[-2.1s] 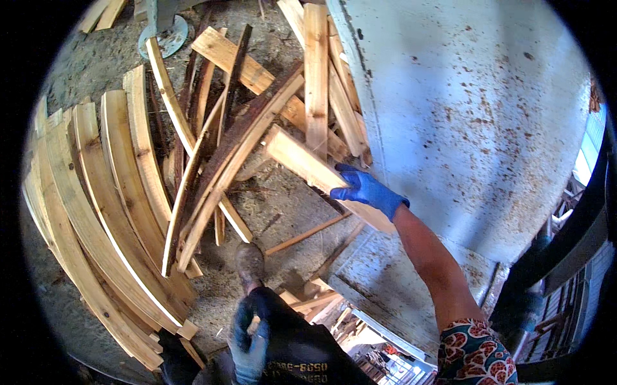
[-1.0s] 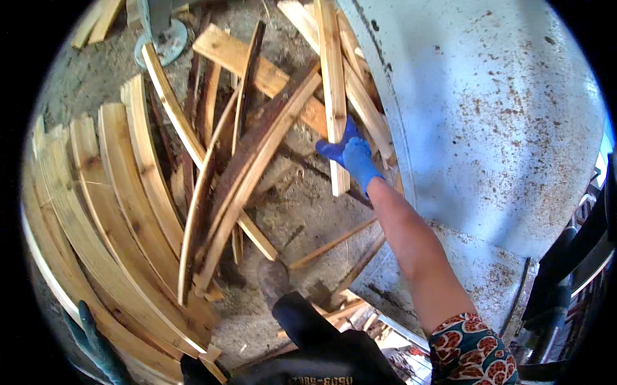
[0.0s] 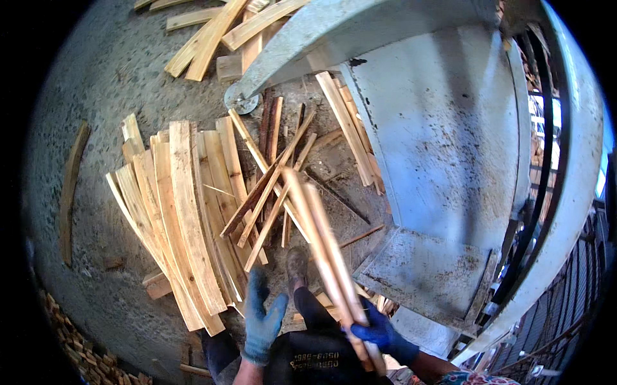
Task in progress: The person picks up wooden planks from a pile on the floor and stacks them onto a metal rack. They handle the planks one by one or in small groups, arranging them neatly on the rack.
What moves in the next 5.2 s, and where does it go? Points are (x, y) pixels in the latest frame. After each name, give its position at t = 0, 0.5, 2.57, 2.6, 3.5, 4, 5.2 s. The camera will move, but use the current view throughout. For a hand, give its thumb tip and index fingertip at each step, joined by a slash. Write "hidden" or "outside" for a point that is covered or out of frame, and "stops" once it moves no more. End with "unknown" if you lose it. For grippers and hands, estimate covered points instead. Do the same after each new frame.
pale wooden plank: (337, 269) (161, 262) (147, 253) stops
wide knotted wooden plank: (323, 269) (159, 265) hidden hidden hidden hidden hidden
bundle of narrow wood strips with bark: (270, 188) (270, 188) (273, 175) (271, 175) (274, 170) stops
thin brown wood strip: (359, 238) (359, 238) (359, 238) (343, 232) (344, 228) (310, 144) hidden
narrow pale wood strip: hidden hidden (352, 137) (352, 137) (352, 137) (326, 138) (362, 229)
dark bark-covered stick: (337, 195) (337, 195) (337, 195) (337, 195) (337, 195) (337, 195) (359, 196)
left hand: (281, 297)/(254, 270) (175, 253)/(137, 234) (281, 210)/(256, 193) (280, 210)/(254, 194) (279, 195)/(250, 178) (280, 198)/(251, 178) (278, 205)/(250, 181)
right hand: (348, 327)/(356, 296) (317, 227)/(324, 206) (329, 254)/(331, 255) (329, 255)/(331, 256) (341, 247)/(342, 243) (340, 156)/(347, 145) (355, 224)/(350, 219)

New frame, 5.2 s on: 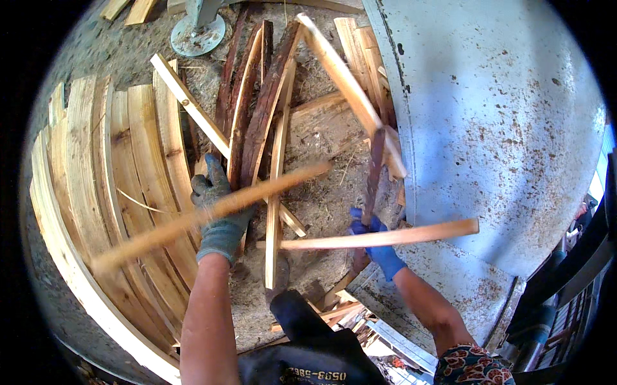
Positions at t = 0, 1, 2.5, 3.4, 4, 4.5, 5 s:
bundle of narrow wood strips with bark: (251, 135) (243, 149) (252, 180) (307, 282) outside outside outside
narrow pale wood strip: (371, 238) (223, 194) (231, 196) (301, 318) hidden hidden hidden
dark bark-covered stick: (372, 188) (212, 138) (216, 141) hidden hidden hidden hidden
left hand: (252, 194)/(209, 158) (240, 207)/(228, 190) (269, 195)/(214, 172) (333, 336)/(305, 315) outside outside outside
right hand: (360, 222)/(353, 213) (278, 196)/(279, 169) (305, 211)/(320, 178) (342, 348)/(326, 344) outside outside outside

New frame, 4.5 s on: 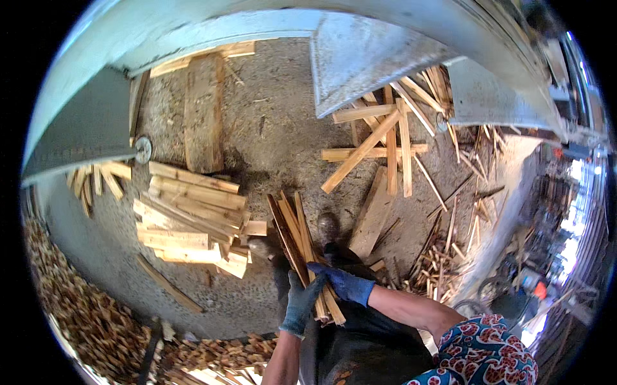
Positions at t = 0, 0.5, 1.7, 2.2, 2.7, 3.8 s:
left hand: (320, 277)/(306, 268) (311, 283)/(302, 268) (384, 287)/(386, 268) (336, 292)/(335, 282) (273, 286)/(271, 277) (193, 236)/(203, 236)
right hand: (312, 263)/(305, 264) (310, 271)/(297, 264) (333, 292)/(330, 279) (307, 318)/(307, 306) (294, 264)/(298, 254) (204, 205)/(210, 194)

